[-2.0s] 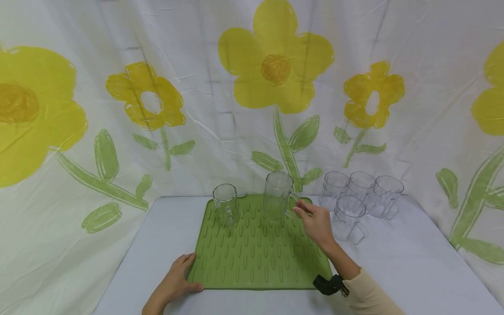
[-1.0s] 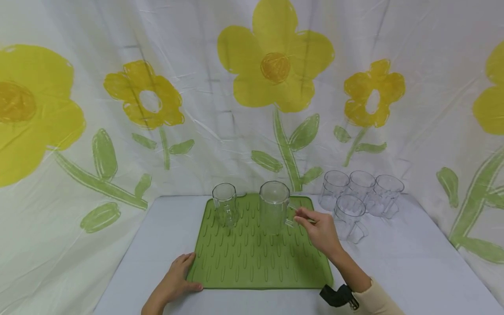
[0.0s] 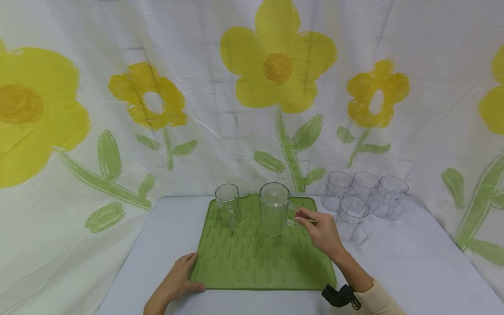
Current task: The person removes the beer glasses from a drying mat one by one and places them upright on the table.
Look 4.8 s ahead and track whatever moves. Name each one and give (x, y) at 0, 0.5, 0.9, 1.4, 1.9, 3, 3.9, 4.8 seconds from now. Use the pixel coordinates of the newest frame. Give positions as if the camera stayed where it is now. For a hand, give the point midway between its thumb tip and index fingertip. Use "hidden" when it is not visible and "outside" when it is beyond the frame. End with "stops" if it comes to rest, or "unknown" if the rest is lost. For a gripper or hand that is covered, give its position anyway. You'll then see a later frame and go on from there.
clear glass beer mug: (273, 208) (271, 209) (270, 206) (270, 202) (269, 204) (261, 214) (259, 219) (257, 226)
left hand: (198, 271) (197, 270) (198, 262) (206, 243) (214, 226) (234, 216) (245, 214) (247, 215)
right hand: (292, 217) (291, 215) (290, 214) (291, 214) (292, 215) (285, 221) (281, 226) (277, 231)

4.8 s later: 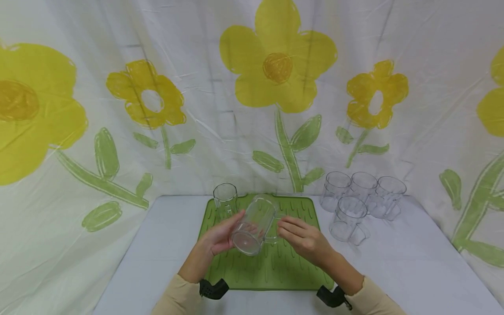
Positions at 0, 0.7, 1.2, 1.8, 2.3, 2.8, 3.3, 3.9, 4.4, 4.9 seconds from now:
left hand: (246, 215) (246, 216) (244, 215) (245, 217) (245, 219) (245, 217) (245, 220) (248, 225) (250, 228) (250, 231)
right hand: (275, 232) (273, 233) (271, 238) (268, 241) (271, 229) (274, 221) (279, 216) (282, 213) (281, 219) (282, 222)

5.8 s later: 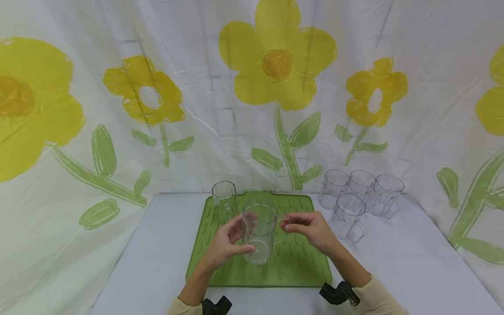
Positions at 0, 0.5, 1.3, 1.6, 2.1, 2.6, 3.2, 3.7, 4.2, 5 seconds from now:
clear glass beer mug: (259, 232) (260, 229) (263, 227) (266, 225) (272, 215) (279, 204) (294, 193) (308, 185) (324, 181) (346, 178)
left hand: (251, 230) (251, 228) (254, 228) (255, 229) (251, 228) (247, 229) (239, 229) (228, 232) unknown
right hand: (280, 224) (281, 220) (286, 218) (289, 216) (293, 210) (304, 202) (318, 195) (332, 190) (349, 187) (371, 186)

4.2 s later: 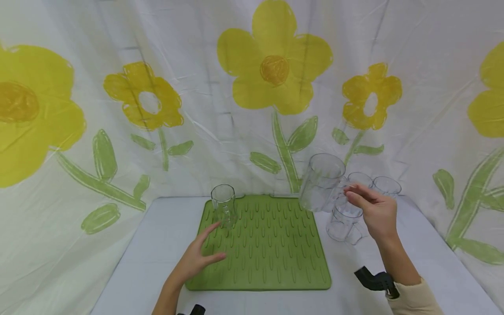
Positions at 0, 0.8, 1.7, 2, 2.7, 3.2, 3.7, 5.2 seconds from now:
clear glass beer mug: (321, 183) (343, 180) (369, 183) (380, 186) (395, 191) (396, 202) (391, 209) (371, 223)
right hand: (346, 189) (367, 188) (394, 193) (404, 196) (420, 205) (420, 216) (412, 226) (387, 238)

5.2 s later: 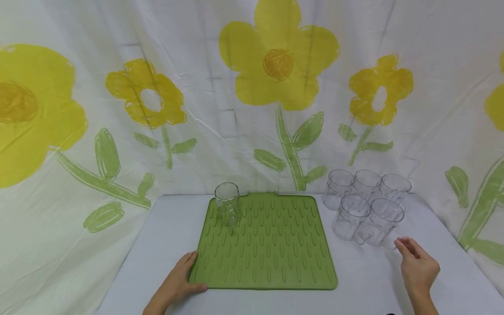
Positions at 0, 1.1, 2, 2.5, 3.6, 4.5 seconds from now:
right hand: (396, 238) (350, 215) (260, 212) (239, 218) (229, 215) (242, 208)

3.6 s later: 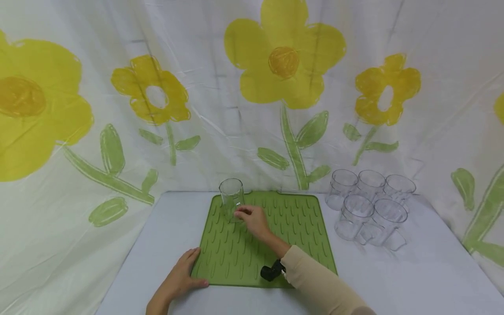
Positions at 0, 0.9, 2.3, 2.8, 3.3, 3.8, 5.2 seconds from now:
clear glass beer mug: (232, 199) (237, 200) (258, 199) (270, 198) (283, 202) (285, 206) (286, 205)
right hand: (231, 213) (245, 206) (270, 205) (286, 205) (299, 212) (302, 216) (304, 216)

